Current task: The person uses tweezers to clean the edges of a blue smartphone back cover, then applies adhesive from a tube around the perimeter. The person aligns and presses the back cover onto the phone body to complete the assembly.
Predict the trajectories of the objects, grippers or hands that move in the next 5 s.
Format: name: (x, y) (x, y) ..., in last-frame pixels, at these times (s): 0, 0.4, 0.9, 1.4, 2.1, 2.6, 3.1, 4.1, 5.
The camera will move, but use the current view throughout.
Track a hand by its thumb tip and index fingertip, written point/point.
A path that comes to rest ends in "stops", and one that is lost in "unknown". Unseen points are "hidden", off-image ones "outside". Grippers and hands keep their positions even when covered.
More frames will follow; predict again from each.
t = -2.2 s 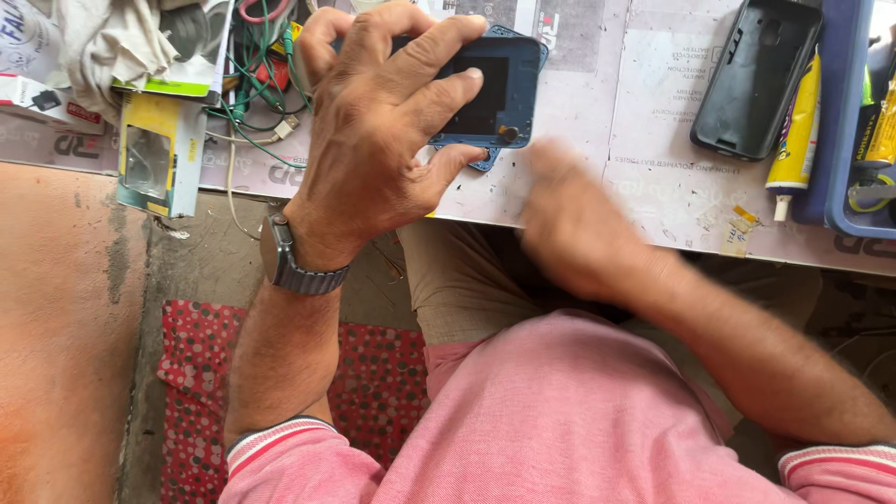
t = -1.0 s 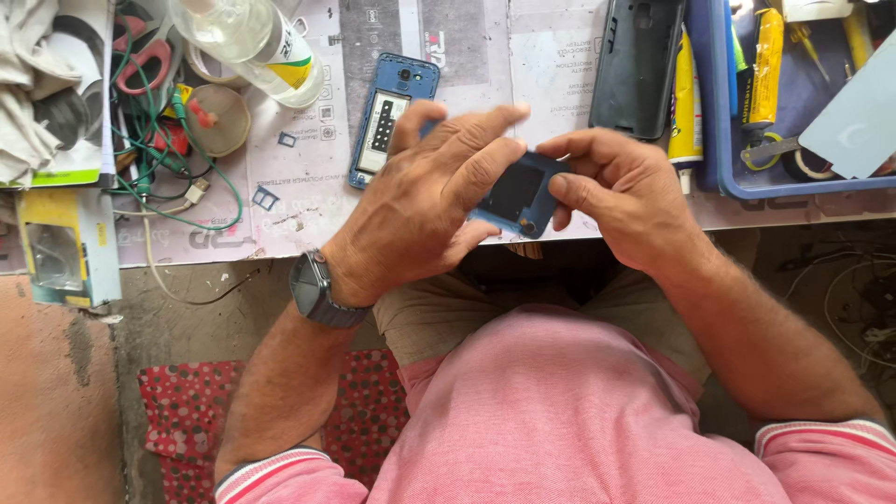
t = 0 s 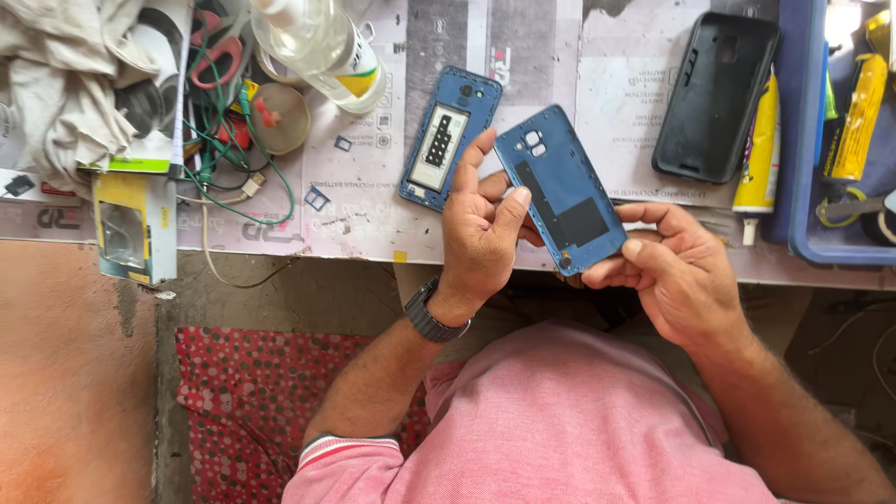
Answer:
blue smartphone back cover: (560, 190) (569, 186) (591, 190) (705, 263) (685, 288) (638, 224) (798, 244) stops
yellow glue tube: (760, 147) (760, 147) (760, 147) (760, 147) (760, 147) (760, 147) (789, 123) (816, 111) (747, 196)
small white tube cap: (749, 232) (749, 232) (749, 232) (749, 232) (749, 232) (749, 232) hidden hidden (611, 173)
metal tweezers: (707, 218) (707, 218) (707, 218) (678, 214) (643, 200) (683, 191) stops
left hand: (521, 190)/(493, 130) (526, 192)/(496, 129) (545, 193)/(508, 130) (559, 239)/(557, 185) (524, 244)/(536, 209) (493, 191)/(494, 167) (530, 180)/(537, 167) (619, 177)/(653, 151) (608, 159)/(576, 184)
right hand: (633, 240)/(616, 216) (634, 238)/(615, 218) (603, 247)/(593, 231) (668, 223)/(679, 187) (685, 216)/(681, 201) (819, 138)/(856, 109) (738, 159)/(772, 120) (776, 146)/(849, 84) (738, 194)/(750, 148)

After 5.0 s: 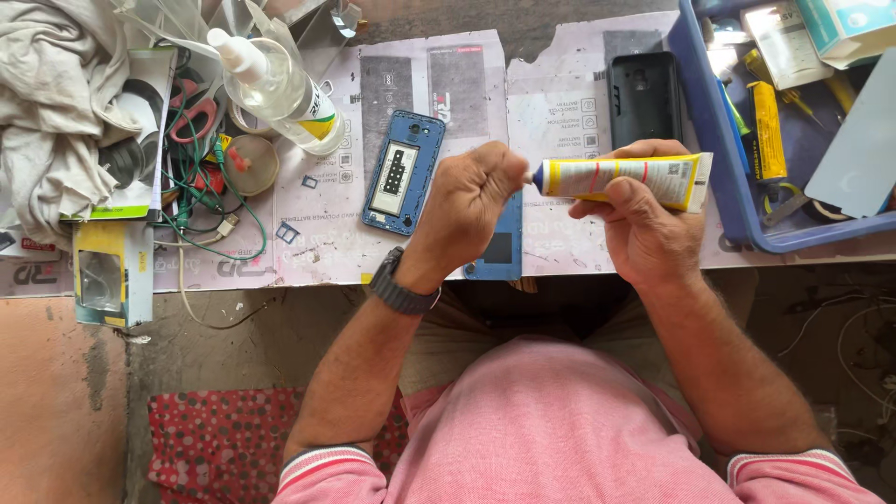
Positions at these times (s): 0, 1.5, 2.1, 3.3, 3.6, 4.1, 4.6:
yellow glue tube: (623, 179) (754, 201) (736, 207) (767, 237) (760, 256) (748, 248) (733, 239)
small white tube cap: (528, 178) (589, 163) (598, 150) stops
left hand: (518, 165)/(508, 193) (580, 157)/(589, 155) (617, 218)/(615, 202) (603, 255)/(600, 247) (604, 250)/(602, 247) (581, 250)/(572, 269) (615, 261)/(604, 248)
right hand: (625, 182)/(632, 149) (764, 212)/(741, 185) (737, 215)/(726, 183) (715, 248)/(699, 221) (686, 276)/(689, 235) (695, 277)/(693, 241) (695, 263)/(683, 229)

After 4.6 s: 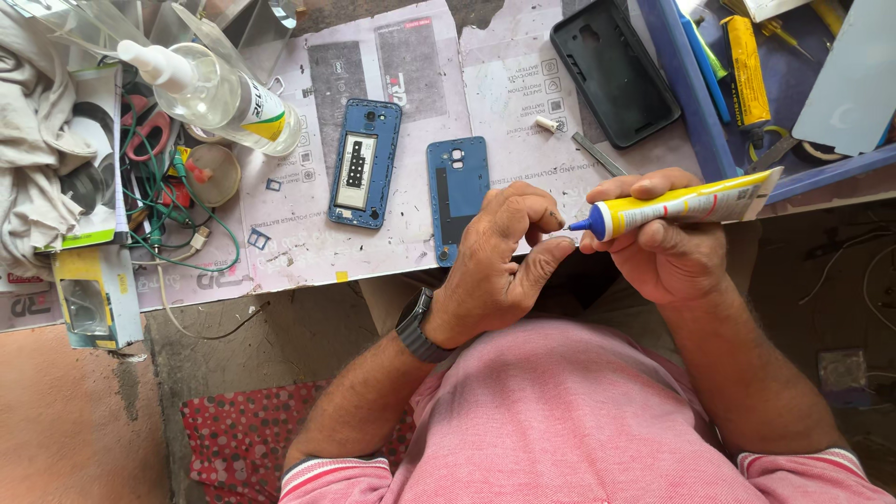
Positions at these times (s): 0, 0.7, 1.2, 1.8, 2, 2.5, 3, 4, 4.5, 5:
blue smartphone back cover: (459, 197) (459, 197) (459, 197) (459, 197) (459, 197) (459, 197) (459, 197) (459, 197) (469, 184) (467, 141)
yellow glue tube: (679, 207) (679, 227) (689, 203) (691, 188) (689, 184) (681, 177) (674, 171) (634, 163) (584, 136) (585, 115)
left hand: (565, 241)/(551, 229) (534, 219)/(527, 244) (539, 241)/(553, 234) (508, 219)/(500, 259) (494, 232)/(499, 244) (500, 252)/(508, 247) (533, 257)/(536, 247) (433, 213)/(387, 189) (504, 241)/(448, 189) (487, 217)/(426, 162)
right hand: (656, 232)/(641, 196) (639, 253)/(635, 215) (666, 225)/(653, 189) (671, 211)/(655, 178) (673, 206)/(654, 174) (671, 196)/(649, 167) (665, 188)/(644, 161) (626, 174)/(616, 157) (549, 158)/(551, 134) (560, 134)/(552, 116)

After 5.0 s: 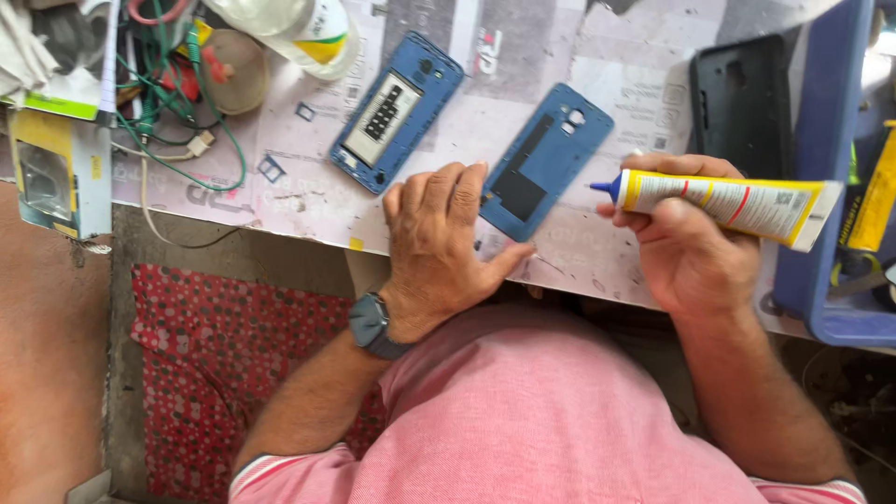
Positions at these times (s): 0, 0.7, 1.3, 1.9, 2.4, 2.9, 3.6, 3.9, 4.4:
blue smartphone back cover: (546, 161) (532, 153) (541, 171) (594, 213) (581, 234) (598, 230) (578, 248) (585, 241) (567, 248)
yellow glue tube: (721, 202) (747, 158) (678, 193) hidden hidden hidden (680, 204) stops
left hand: (529, 249)/(482, 162) (541, 239)/(479, 168) (539, 214)/(499, 179) (512, 195)/(499, 210) (538, 257)/(504, 238) (503, 220)/(520, 210) (522, 219)/(517, 233) (497, 181)/(494, 206) (517, 227)/(516, 226)
right hand: (669, 200)/(667, 166) (657, 145)/(656, 133) (617, 197)/(686, 135) (585, 226)/(594, 203) (586, 241)/(592, 211) (613, 234)/(603, 209) (579, 259)/(579, 235) (593, 251)/(597, 214) (572, 260)/(578, 237)

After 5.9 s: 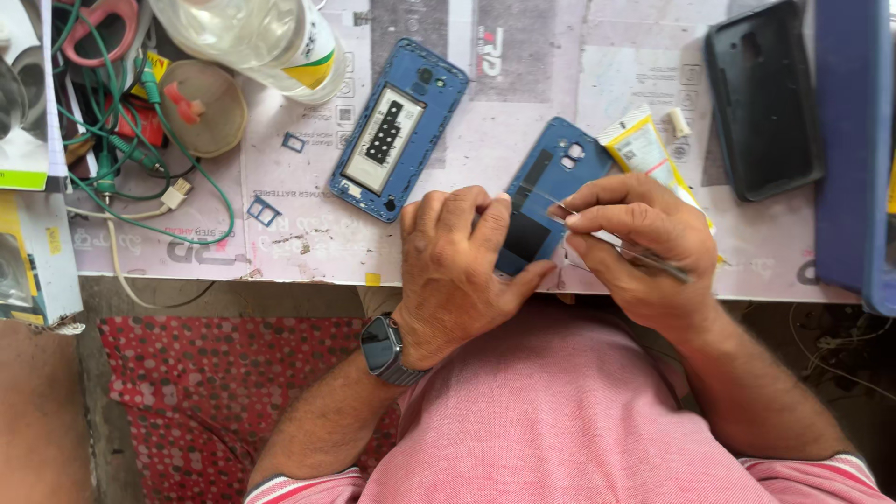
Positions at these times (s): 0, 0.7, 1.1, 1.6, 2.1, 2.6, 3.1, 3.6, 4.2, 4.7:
blue smartphone back cover: (546, 196) (542, 193) (541, 192) (544, 200) (549, 202) (547, 204) (544, 202) (538, 204) (537, 210) (524, 196)
metal tweezers: (616, 241) (620, 212) (627, 221) (605, 223) (597, 226) (602, 229) (605, 224) (622, 227) (693, 248) (797, 214)
left hand: (552, 267)/(506, 200) (546, 261)/(498, 196) (545, 259)/(498, 200) (546, 264)/(500, 201) (543, 264)/(502, 203) (541, 264)/(501, 204) (542, 262)/(500, 208) (542, 265)/(497, 228) (538, 266)/(506, 196) (511, 231)/(489, 171)
right hand: (578, 233)/(581, 216) (572, 205)/(586, 206) (568, 207)/(589, 207) (577, 200)/(593, 201) (566, 209)/(591, 212) (571, 204)/(594, 212) (574, 197)/(599, 205) (590, 195)/(620, 205) (654, 215)/(698, 221) (793, 231)/(791, 227)

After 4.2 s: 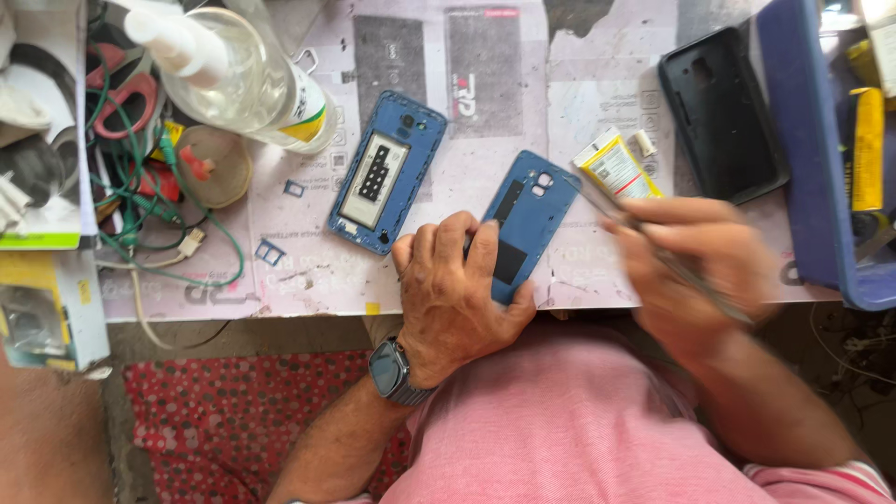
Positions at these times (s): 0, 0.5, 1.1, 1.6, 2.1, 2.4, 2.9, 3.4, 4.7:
blue smartphone back cover: (522, 227) (509, 214) (537, 225) (510, 180) (520, 201) (517, 201) (517, 201) (511, 201) (545, 201)
yellow glue tube: (627, 179) (627, 179) (627, 179) (627, 188) (752, 130) (679, 185) (657, 178) (613, 159) (663, 143)
metal tweezers: (665, 252) (764, 212) (770, 210) (764, 187) (764, 187) (764, 187) (764, 187) (764, 187) hidden
left hand: (527, 279)/(492, 216) (500, 248)/(473, 194) (517, 243)/(510, 199) (487, 197)/(466, 154) (542, 266)/(500, 203) (558, 272)/(541, 232) (486, 244)/(469, 226) (528, 296)/(446, 230) (549, 283)/(490, 206)
right hand: (628, 224)/(667, 228) (763, 229)/(759, 225) (771, 247)/(756, 208) (649, 225)/(674, 165) (696, 198)/(697, 137) (656, 221)/(648, 174) (678, 192)/(642, 169) (580, 198)/(587, 173) (634, 165)/(638, 160)

